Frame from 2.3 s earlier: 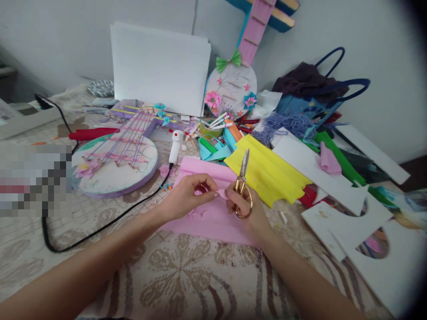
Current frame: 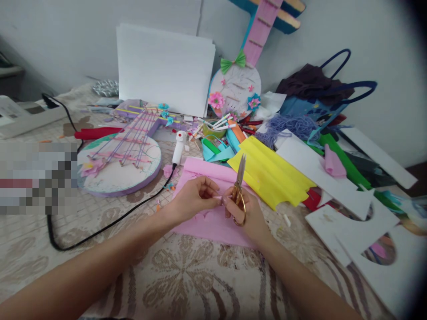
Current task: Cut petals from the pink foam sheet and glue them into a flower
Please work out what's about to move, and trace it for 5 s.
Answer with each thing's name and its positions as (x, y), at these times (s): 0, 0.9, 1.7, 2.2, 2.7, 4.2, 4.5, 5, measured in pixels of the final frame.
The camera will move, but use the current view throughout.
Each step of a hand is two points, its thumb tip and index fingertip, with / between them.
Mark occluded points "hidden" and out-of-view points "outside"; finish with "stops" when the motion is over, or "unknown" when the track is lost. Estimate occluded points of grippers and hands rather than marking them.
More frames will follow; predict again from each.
left hand: (222, 203)/(217, 192) (223, 203)/(216, 204) (222, 200)/(220, 202) (223, 201)/(218, 202) (216, 195)/(212, 198) (218, 200)/(216, 203) (218, 203)/(216, 206) (219, 205)/(215, 210)

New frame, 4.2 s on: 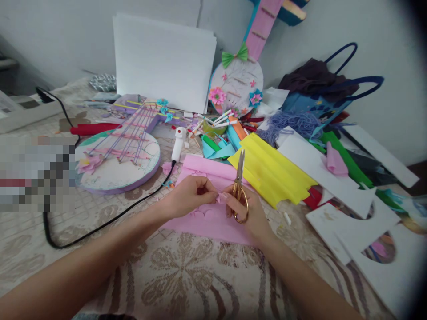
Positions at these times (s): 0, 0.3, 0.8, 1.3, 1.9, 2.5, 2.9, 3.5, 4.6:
gold-handled scissors: (238, 185) (232, 190) (234, 187) (235, 188) (233, 188) (234, 187) (238, 187) (225, 201) (222, 200)
small pink petal piece: (221, 197) (219, 200) (219, 196) (219, 196) (219, 201) (221, 194) (218, 188) (209, 175) (209, 177)
left hand: (218, 198)/(215, 201) (218, 201)/(216, 204) (219, 203)/(215, 208) (218, 205)/(215, 209) (218, 200)/(214, 203) (219, 192)/(216, 196) (217, 184)/(214, 190) (208, 170)/(204, 175) (209, 173)/(204, 177)
right hand: (222, 196)/(224, 199) (221, 201)/(224, 204) (223, 200)/(224, 202) (223, 199)/(224, 203) (222, 197)/(225, 203) (222, 200)/(225, 205) (229, 191)/(224, 201) (218, 203)/(221, 217) (216, 204)/(222, 218)

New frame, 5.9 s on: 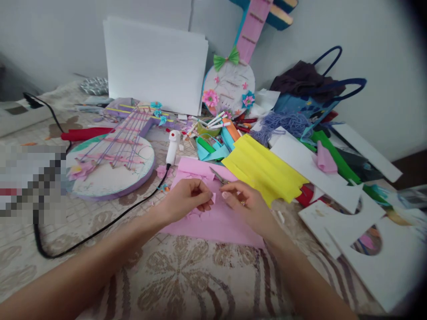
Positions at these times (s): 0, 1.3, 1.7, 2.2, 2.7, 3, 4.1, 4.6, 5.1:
gold-handled scissors: (225, 180) (225, 180) (225, 180) (225, 180) (230, 181) (229, 184) (219, 200) stops
small pink petal piece: (213, 197) (213, 200) (212, 200) (212, 197) (209, 191) (207, 187) (203, 182) stops
left hand: (215, 196)/(212, 201) (214, 198)/(212, 202) (214, 196)/(211, 202) (216, 198)/(212, 202) (212, 191)/(207, 196) (211, 187)/(207, 191) (207, 182)/(202, 185) stops
right hand: (225, 195)/(222, 192) (218, 203)/(218, 205) (217, 202)/(217, 205) (224, 194)/(224, 197) (231, 188)/(234, 190) (226, 196)/(224, 197) (216, 210)/(225, 219) (219, 209)/(227, 220) (216, 212)/(227, 220)

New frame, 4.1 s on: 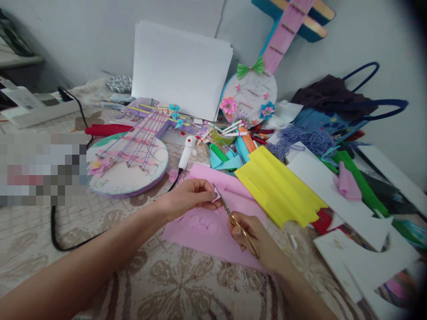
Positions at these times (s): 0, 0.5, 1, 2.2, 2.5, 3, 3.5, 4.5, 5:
gold-handled scissors: (232, 217) (233, 218) (232, 217) (239, 194) stops
small pink petal piece: (217, 196) (217, 196) (217, 195) (224, 211) (226, 214) (226, 214) (226, 215) (229, 213) (228, 216)
left hand: (222, 196)/(215, 199) (222, 197)/(215, 200) (221, 197)/(215, 199) (229, 213)/(224, 215) (231, 216)/(225, 217) (230, 218)/(225, 219) (230, 217)/(225, 220) (229, 216)/(226, 215) (224, 214)/(225, 212)
right hand: (228, 228)/(236, 238) (233, 229)/(237, 239) (228, 230)/(237, 239) (242, 208)/(237, 204) (233, 217)/(231, 217) (233, 220)/(232, 223) (233, 220)/(231, 219) (234, 221)/(233, 222) (233, 216)/(235, 223)

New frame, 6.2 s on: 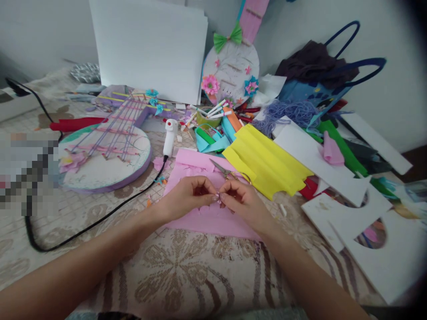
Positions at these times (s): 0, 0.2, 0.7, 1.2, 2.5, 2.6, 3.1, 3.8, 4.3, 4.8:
left hand: (219, 199)/(216, 198) (218, 198)/(215, 197) (219, 198)/(216, 193) (218, 200)/(215, 194) (219, 201)/(213, 201) (219, 199)/(214, 201) (218, 193)/(214, 199) (219, 196)/(215, 203) (220, 200)/(215, 206) (220, 209)/(216, 208)

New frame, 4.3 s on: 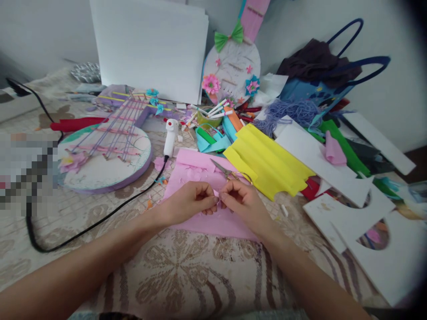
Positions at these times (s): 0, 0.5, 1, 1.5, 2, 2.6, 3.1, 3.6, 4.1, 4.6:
left hand: (221, 201)/(216, 207) (221, 210)/(217, 209) (218, 194)/(214, 200) (215, 189)/(212, 194) (216, 192)/(214, 196) (216, 191)/(211, 196) (213, 182)/(212, 192) (214, 190)/(214, 188) (215, 186)/(214, 191) (216, 189)/(215, 192)
right hand: (222, 196)/(224, 200) (221, 196)/(223, 200) (219, 195)/(221, 201) (219, 198)/(219, 202) (217, 200)/(219, 203) (218, 199)/(218, 200) (221, 196)/(222, 199) (224, 189)/(219, 188) (222, 191)/(223, 197) (218, 197)/(219, 198)

